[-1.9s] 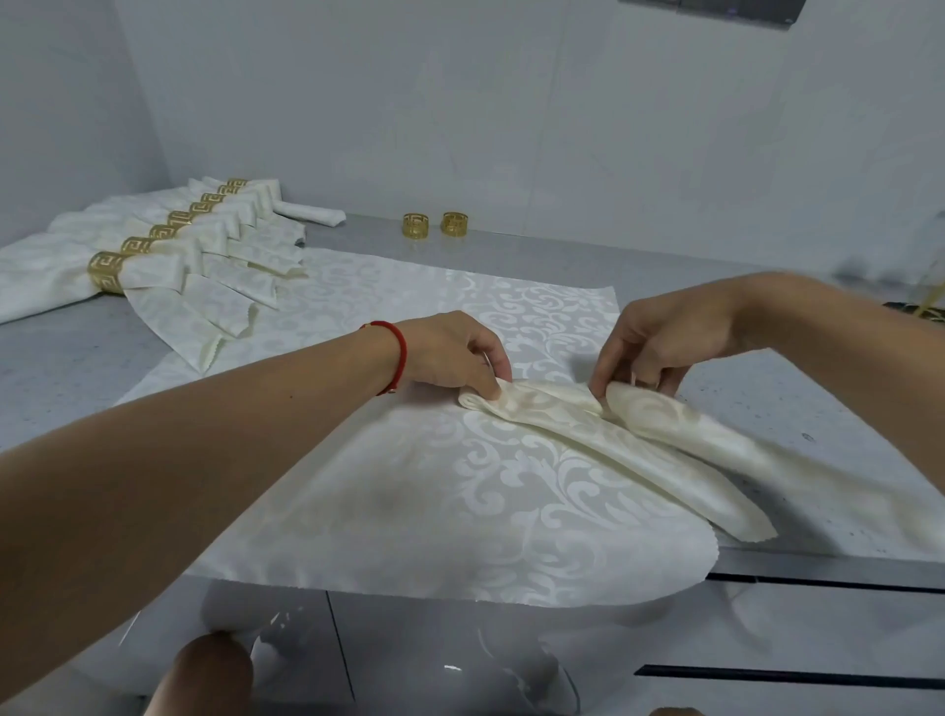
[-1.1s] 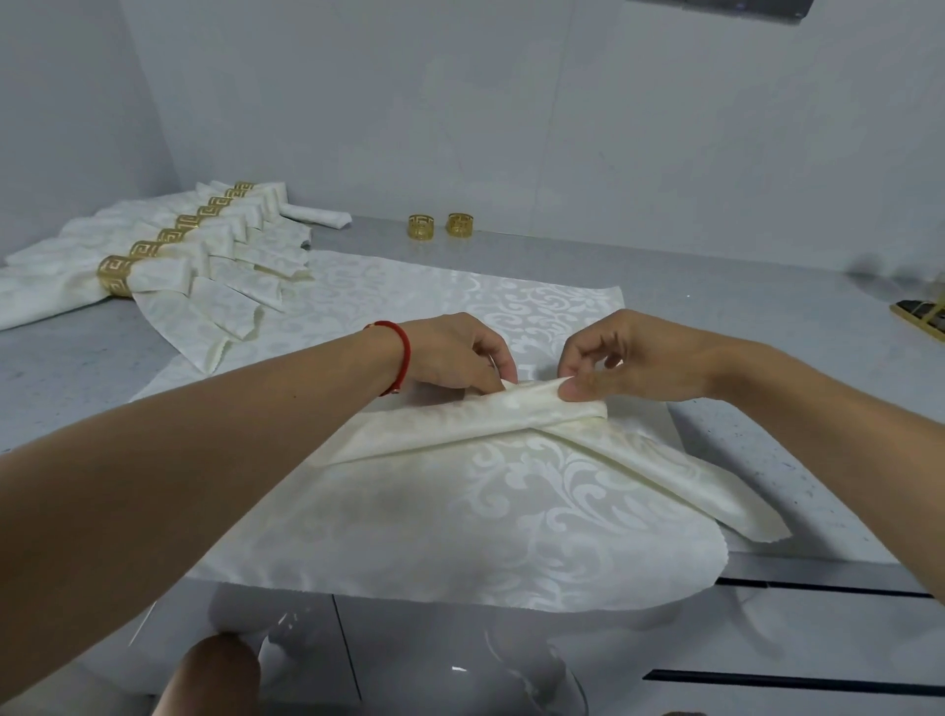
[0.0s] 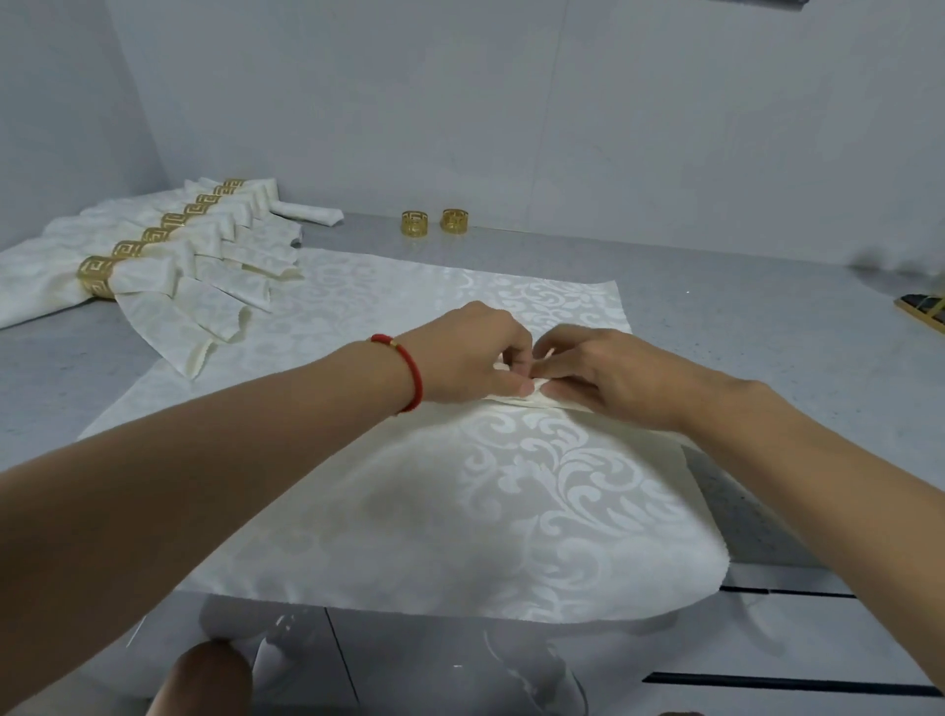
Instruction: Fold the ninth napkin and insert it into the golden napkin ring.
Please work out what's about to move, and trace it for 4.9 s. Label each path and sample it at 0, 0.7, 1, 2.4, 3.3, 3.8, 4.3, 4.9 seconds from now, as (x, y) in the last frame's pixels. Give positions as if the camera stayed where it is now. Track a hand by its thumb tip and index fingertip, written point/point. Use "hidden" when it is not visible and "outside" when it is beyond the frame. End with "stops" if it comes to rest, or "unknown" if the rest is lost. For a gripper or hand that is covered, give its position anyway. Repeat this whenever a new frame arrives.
white damask napkin: (532, 396) (544, 388) (488, 323) (414, 257) (423, 270) (433, 270) (438, 280) (430, 276)
golden napkin ring: (455, 220) (455, 220) (455, 220) (511, 248) (456, 258) (447, 246) (447, 248) (429, 248)
left hand: (533, 381)/(521, 380) (522, 390)/(520, 380) (448, 327)/(440, 306) (346, 272)/(338, 269) (373, 280)/(367, 271) (397, 290)/(390, 279) (406, 274)/(404, 279) (426, 284)/(407, 241)
right hand: (542, 385)/(516, 383) (544, 361)/(546, 372) (555, 257)/(548, 290) (513, 250)/(521, 234) (458, 287)/(464, 255) (451, 270)/(454, 241) (458, 274)/(451, 243) (449, 234)/(446, 241)

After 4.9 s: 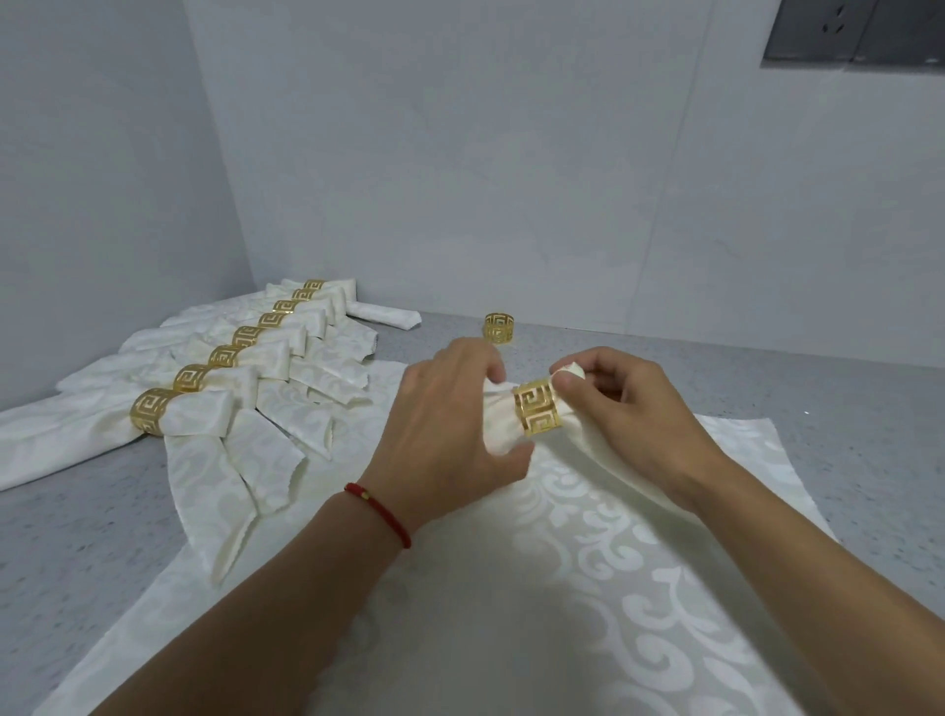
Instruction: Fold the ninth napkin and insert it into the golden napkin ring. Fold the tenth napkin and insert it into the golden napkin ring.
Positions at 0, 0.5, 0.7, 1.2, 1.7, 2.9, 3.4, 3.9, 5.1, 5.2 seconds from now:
white damask napkin: (524, 413) (528, 423) (515, 418) (510, 424) (479, 425) (135, 458) (149, 461) stops
white damask napkin: (480, 576) (480, 576) (480, 576) (480, 576) (480, 576) (480, 576) (480, 576) (657, 599) (722, 686) (717, 668)
golden napkin ring: (536, 406) (506, 423) (518, 416) (511, 421) (514, 420) (100, 453) stops
left hand: (525, 440)/(503, 384) (530, 447)/(506, 410) (503, 431)/(491, 380) (486, 435)/(477, 402) (480, 411)/(479, 393) (59, 438)/(105, 410) (127, 491)/(171, 479) (581, 589)/(573, 524) outside outside
right hand: (557, 375)/(551, 381) (555, 390)/(549, 392) (558, 381)/(559, 386) (558, 380)/(562, 411) (492, 451)/(499, 397) (95, 457)/(175, 420) (456, 413)/(460, 405) (786, 520)/(809, 513) outside outside

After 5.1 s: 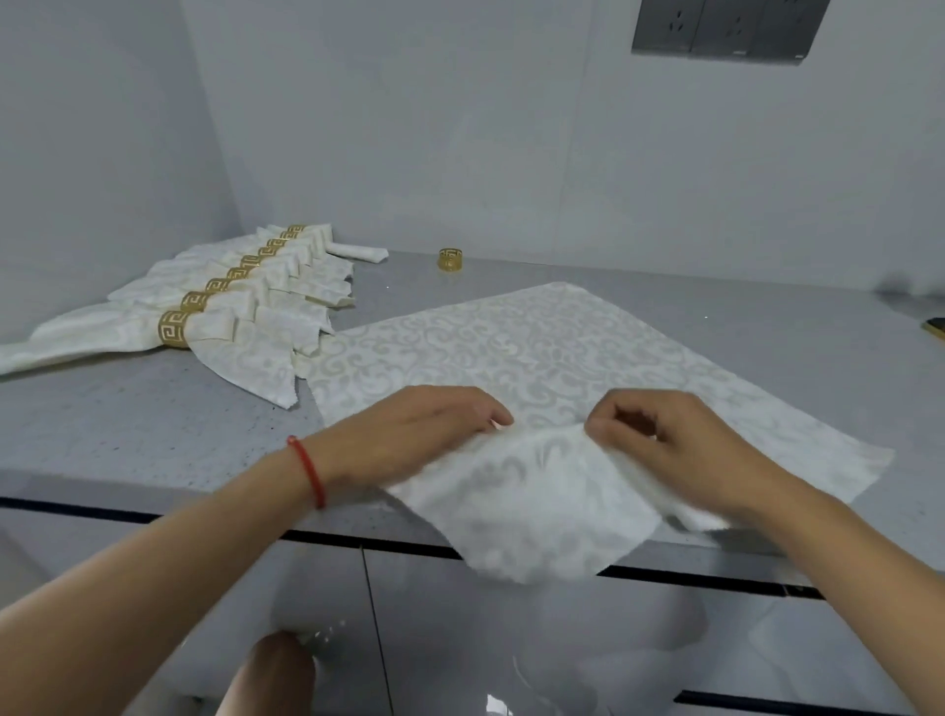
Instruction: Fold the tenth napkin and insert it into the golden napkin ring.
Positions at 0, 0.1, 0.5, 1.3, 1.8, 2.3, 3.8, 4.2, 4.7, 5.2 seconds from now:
white damask napkin: (561, 406) (562, 403) (554, 404) (530, 399) (528, 382) (525, 388) (533, 457) (532, 456) (544, 460) (539, 461)
left hand: (492, 412)/(517, 419) (469, 439)/(504, 393) (454, 403)/(482, 398) (458, 361)/(481, 365) (466, 306)/(454, 304) (473, 301)/(469, 309) (556, 346)/(564, 334) (550, 336)/(545, 306) (554, 296)/(554, 331) (551, 323)/(554, 324)
right hand: (590, 426)/(593, 449) (589, 406)/(593, 430) (578, 491)/(560, 432) (585, 379)/(614, 400) (569, 293)/(588, 320) (594, 305)/(605, 320) (565, 318)/(575, 330) (578, 328)/(570, 314) (598, 334)/(578, 320) (581, 339)/(574, 336)

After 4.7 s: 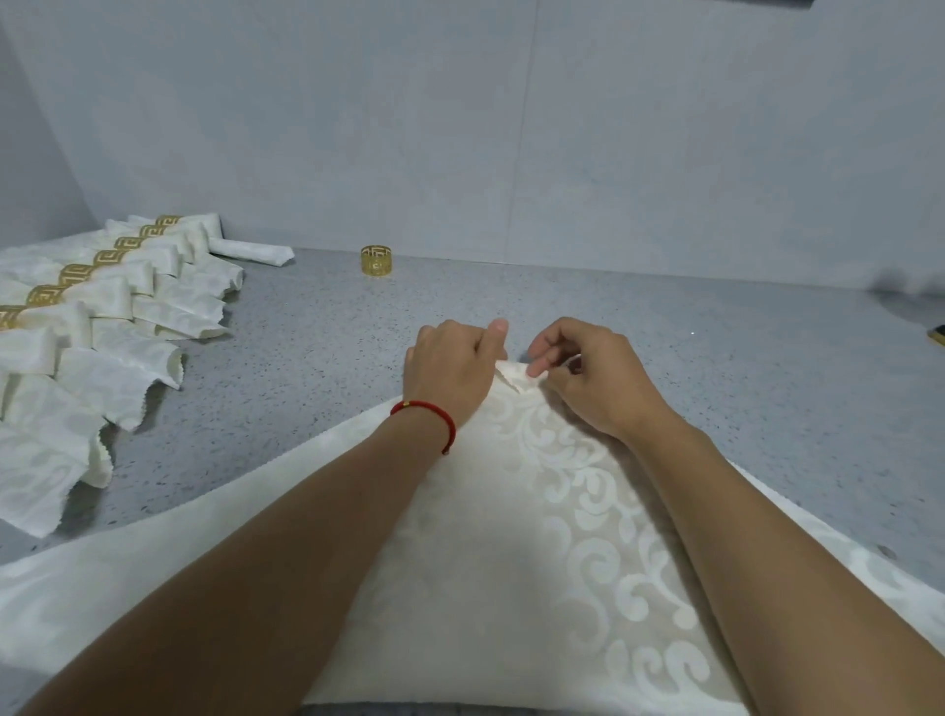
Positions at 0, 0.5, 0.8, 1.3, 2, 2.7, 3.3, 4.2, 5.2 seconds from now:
white damask napkin: (495, 539) (488, 540) (486, 545) (489, 546) (503, 539) (504, 517) (507, 526) (520, 506) (514, 538)
left hand: (501, 322)/(504, 365) (500, 357)/(503, 360) (478, 368)/(512, 377) (490, 365)/(497, 380) (486, 388)/(513, 379) (453, 403)/(464, 417) (442, 416)/(472, 423) (439, 437)/(456, 444) (419, 462)/(446, 475)
right hand: (561, 371)/(534, 353) (539, 377)/(530, 374) (551, 388)/(531, 383) (546, 388)/(546, 387) (542, 401)/(535, 396) (565, 418)/(551, 412) (598, 448)/(572, 440) (594, 452)/(576, 443) (595, 489)/(576, 471)

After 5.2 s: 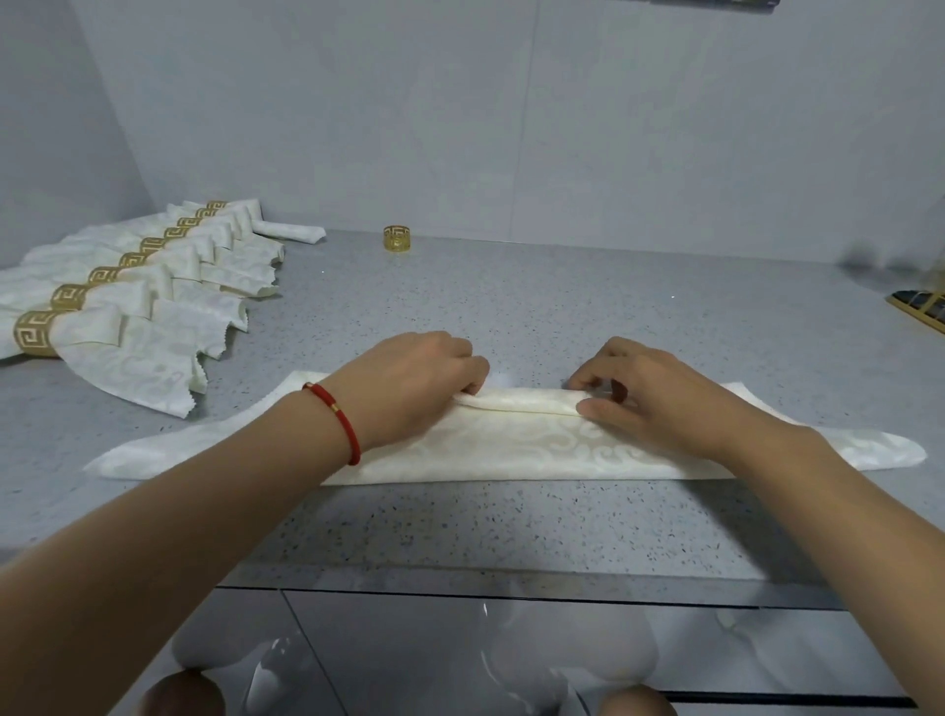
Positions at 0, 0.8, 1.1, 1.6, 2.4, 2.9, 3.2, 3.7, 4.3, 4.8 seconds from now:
white damask napkin: (517, 437) (517, 419) (519, 430) (517, 411) (509, 431) (492, 437) (489, 440) (475, 441) (560, 451) (524, 421)
left hand: (442, 379)/(463, 388) (465, 375)/(460, 379) (439, 397)/(462, 404) (451, 379)/(453, 371) (445, 431)/(463, 411) (453, 433)/(455, 434) (467, 413)/(436, 420) (465, 413)/(471, 425) (516, 428)/(518, 431) (448, 397)/(457, 396)
right hand: (580, 398)/(566, 389) (582, 390)/(581, 387) (591, 416)/(588, 414) (580, 389)/(586, 385) (597, 440)/(586, 426) (483, 411)/(487, 379) (479, 421)/(485, 370) (478, 429)/(482, 372) (542, 376)/(510, 355) (541, 381)/(590, 406)

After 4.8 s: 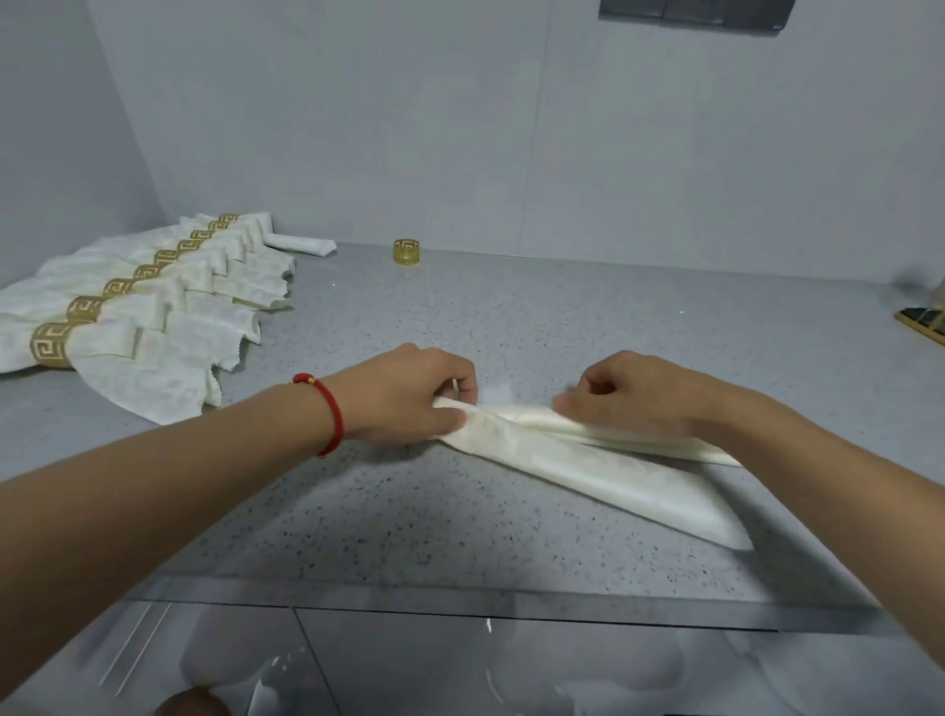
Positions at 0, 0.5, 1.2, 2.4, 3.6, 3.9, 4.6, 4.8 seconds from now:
white damask napkin: (539, 437) (537, 431) (508, 432) (505, 408) (402, 306) (371, 287) stops
golden napkin ring: (406, 251) (406, 251) (406, 251) (406, 251) (406, 251) (406, 251) (466, 237) (518, 273)
left hand: (463, 413)/(472, 411) (464, 415)/(470, 411) (467, 416)/(468, 413) (504, 408)/(489, 404) (370, 321)/(372, 315) (342, 302)/(339, 294) (340, 304)/(331, 301) (335, 304)/(329, 296)
right hand: (556, 397)/(605, 423) (556, 397)/(568, 385) (518, 414)/(560, 418) (509, 401)/(493, 391) (524, 293)/(522, 307) (467, 254)/(469, 256) (464, 252)/(466, 259) (513, 285)/(512, 301)

